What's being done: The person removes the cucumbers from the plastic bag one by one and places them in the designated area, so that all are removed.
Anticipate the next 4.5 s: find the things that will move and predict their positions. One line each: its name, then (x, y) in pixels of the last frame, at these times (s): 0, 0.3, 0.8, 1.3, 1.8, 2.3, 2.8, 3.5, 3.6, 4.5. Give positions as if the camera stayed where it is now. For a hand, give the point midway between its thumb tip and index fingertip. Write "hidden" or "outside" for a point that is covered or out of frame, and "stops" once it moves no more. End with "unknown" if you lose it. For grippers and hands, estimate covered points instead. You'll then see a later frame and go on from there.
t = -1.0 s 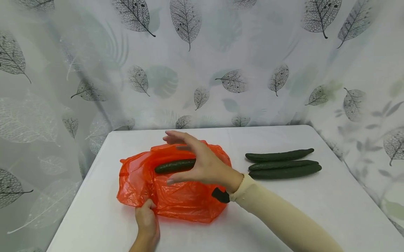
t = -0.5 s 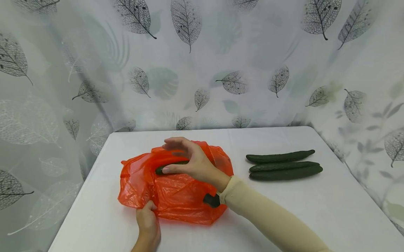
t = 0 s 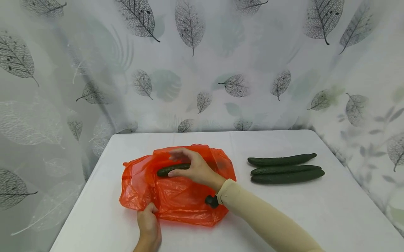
dark green cucumber: (187, 167) (187, 167) (188, 167) (189, 168) (189, 168) (188, 168) (188, 169) (180, 169) (178, 167) (218, 127)
right hand: (171, 163) (174, 164) (179, 168) (182, 168) (186, 168) (187, 168) (184, 171) (179, 169) (179, 167) (216, 129)

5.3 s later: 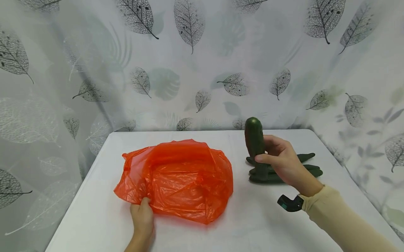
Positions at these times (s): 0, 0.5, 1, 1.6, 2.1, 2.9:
dark green cucumber: (257, 148) (267, 167) (277, 177) (285, 185) stops
left hand: (148, 193) (142, 191) (143, 192) (146, 191) (145, 190) (143, 185)
right hand: (255, 149) (265, 169) (276, 179) (281, 187) stops

